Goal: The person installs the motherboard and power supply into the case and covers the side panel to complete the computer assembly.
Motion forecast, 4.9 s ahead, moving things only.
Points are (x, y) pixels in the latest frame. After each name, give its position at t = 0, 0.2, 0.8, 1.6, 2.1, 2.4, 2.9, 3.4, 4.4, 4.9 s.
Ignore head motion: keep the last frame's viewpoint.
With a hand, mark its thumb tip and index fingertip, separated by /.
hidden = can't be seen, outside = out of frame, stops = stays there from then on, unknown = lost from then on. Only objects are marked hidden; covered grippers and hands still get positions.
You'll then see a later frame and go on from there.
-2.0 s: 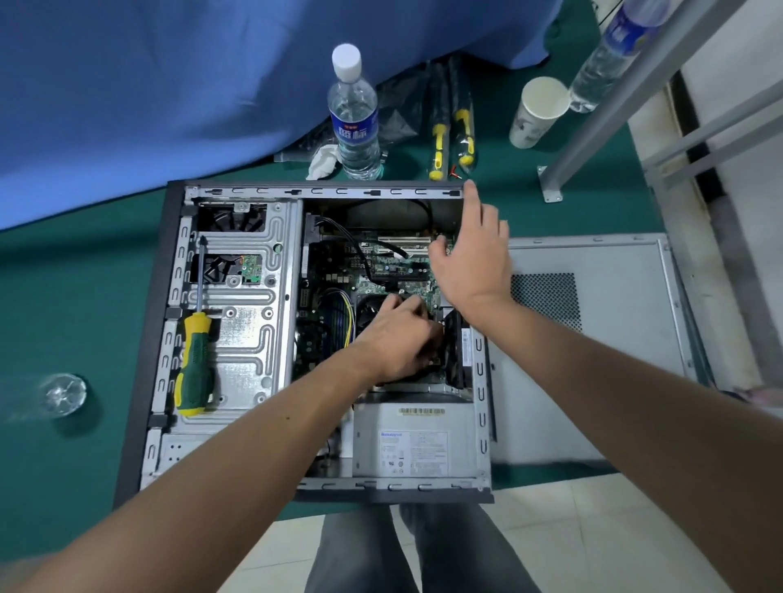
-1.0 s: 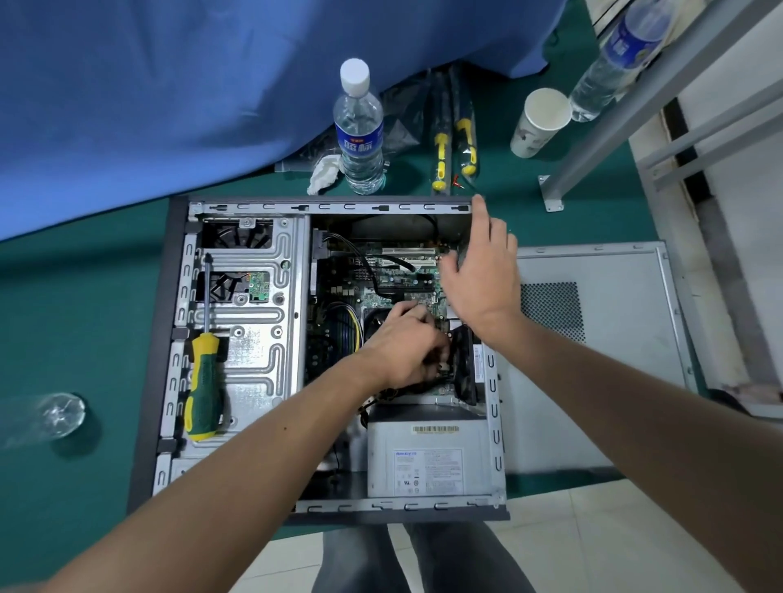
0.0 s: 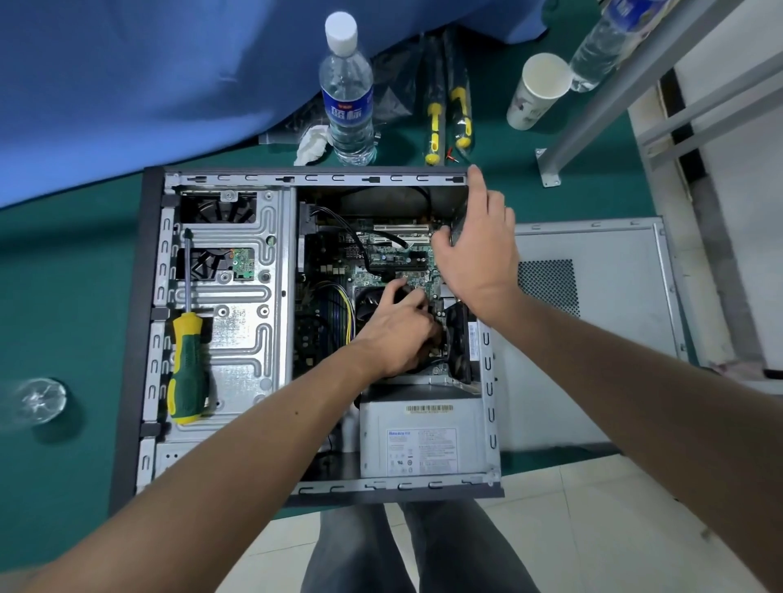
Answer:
yellow, blue and black power cable bundle: (349, 309) (349, 309) (349, 309) (349, 309) (349, 309) (349, 309) (349, 309) (351, 335) (349, 323) (349, 328)
left hand: (419, 343)/(424, 341) (419, 341)/(422, 342) (413, 343)/(417, 354) (417, 344)/(421, 356) (397, 332)/(407, 313) (301, 238)/(298, 203) (278, 180)/(273, 169) (277, 176)/(269, 166) stops
right hand: (446, 224)/(478, 164) (445, 225)/(478, 163) (444, 226)/(477, 164) (445, 226)/(478, 164) (445, 224)/(479, 164) (443, 223)/(477, 164) (446, 227)/(476, 166) (362, 312)/(350, 307) (310, 287)/(322, 284) (334, 270)/(328, 272)

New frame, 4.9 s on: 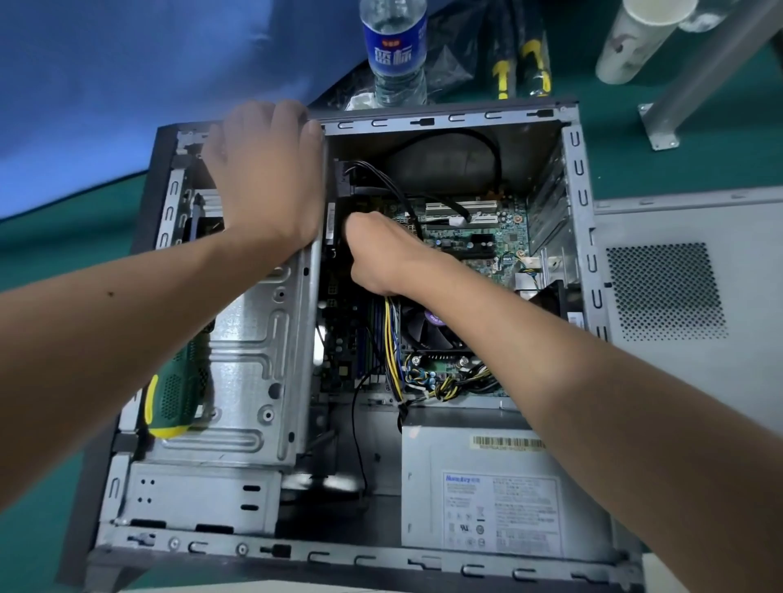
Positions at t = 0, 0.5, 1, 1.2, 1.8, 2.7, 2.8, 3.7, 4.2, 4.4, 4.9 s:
right hand: (376, 256)/(367, 255) (377, 261)/(365, 260) (373, 267)/(362, 265) (366, 272)/(358, 270) (367, 257)/(360, 258) (363, 265)/(356, 262) (359, 267)/(357, 264) (368, 268)/(363, 267) (367, 269)/(360, 266) (362, 271)/(360, 265) (343, 262)/(342, 257)

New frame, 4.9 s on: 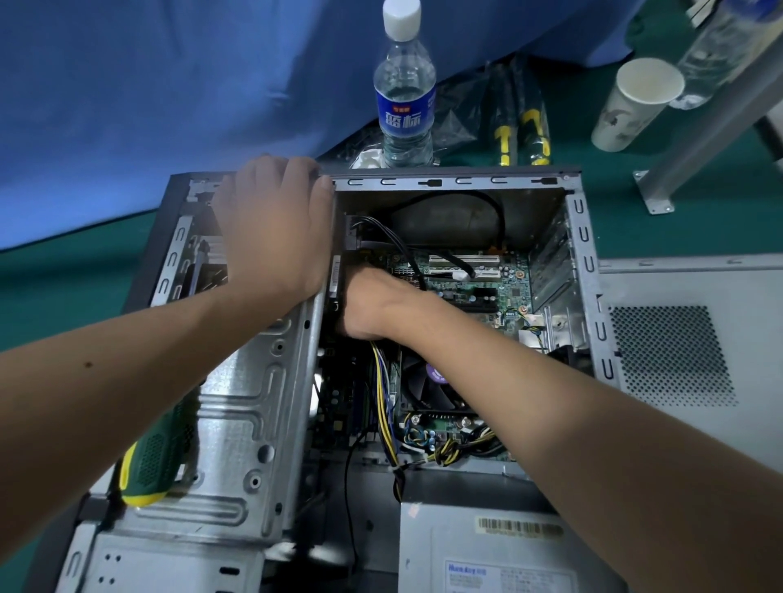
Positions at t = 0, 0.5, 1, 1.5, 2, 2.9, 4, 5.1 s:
yellow, blue and black power cable bundle: (380, 369) (383, 376) (380, 377) (377, 377) (379, 378) (377, 370) (381, 388) (379, 382)
right hand: (345, 310)/(343, 304) (353, 314)/(344, 299) (349, 311)/(339, 298) (353, 303)/(346, 288) (353, 310)/(344, 293) (345, 308)/(345, 292) (360, 323)/(350, 321) (371, 363)/(370, 357)

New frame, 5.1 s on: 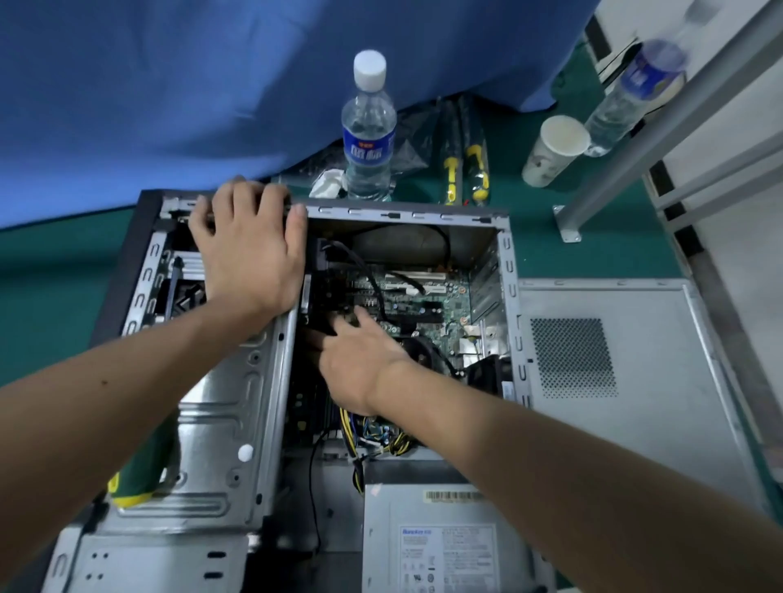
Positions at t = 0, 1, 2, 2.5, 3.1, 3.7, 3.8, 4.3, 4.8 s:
green and yellow screwdriver: (158, 430) hidden (292, 437) (564, 437) (597, 439) (507, 361) (500, 358) (570, 400) (636, 497)
left hand: (291, 207)/(279, 201) (238, 363)/(215, 287) (293, 514)/(290, 416) (307, 467)/(257, 378) (364, 445)/(263, 383) (361, 442)/(260, 381) (360, 443)/(261, 380) (365, 444)/(264, 380) outside/(572, 544)
right hand: (333, 370)/(330, 364) (473, 361)/(470, 303) outside/(271, 507) (526, 494)/(551, 499) (581, 457)/(593, 478) (494, 376)/(501, 384) (492, 372)/(497, 382) (551, 416)/(559, 429) (617, 539)/(624, 570)

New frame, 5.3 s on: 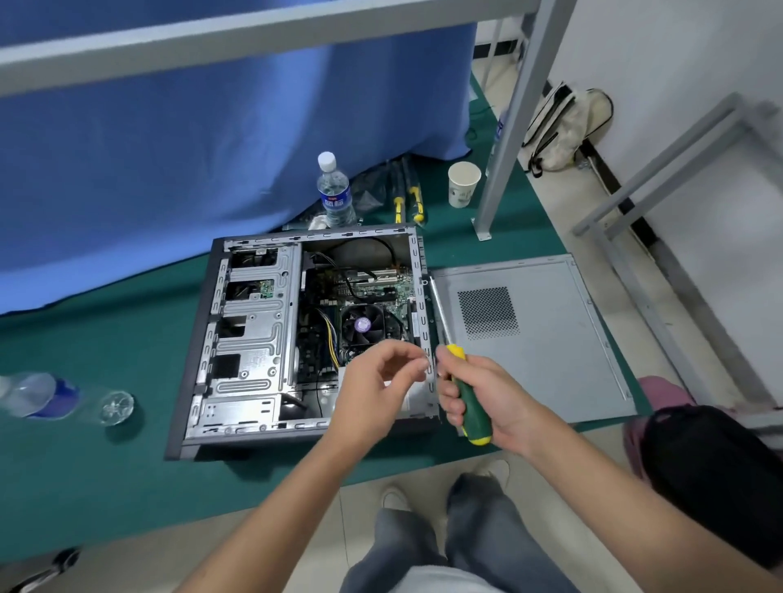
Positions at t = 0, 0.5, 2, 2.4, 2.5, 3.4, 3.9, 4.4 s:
green and yellow screwdriver: (455, 353) (508, 379) (519, 363) (506, 369) (507, 370) (504, 362) stops
small metal screw: hidden (416, 353) (452, 362) (445, 364) stops
left hand: (421, 362)/(422, 360) (411, 357)/(407, 351) (447, 365)/(451, 363) (441, 362)/(443, 360) (441, 362)/(441, 363) (394, 352)/(376, 375) (389, 350)/(381, 377) (383, 352)/(374, 375)
right hand: (436, 354)/(451, 379) (489, 384)/(530, 394) (545, 362)/(549, 357) (535, 365)/(535, 364) (535, 365)/(533, 364) (530, 361)/(527, 355) (529, 347)/(527, 357) (524, 351)/(525, 358)

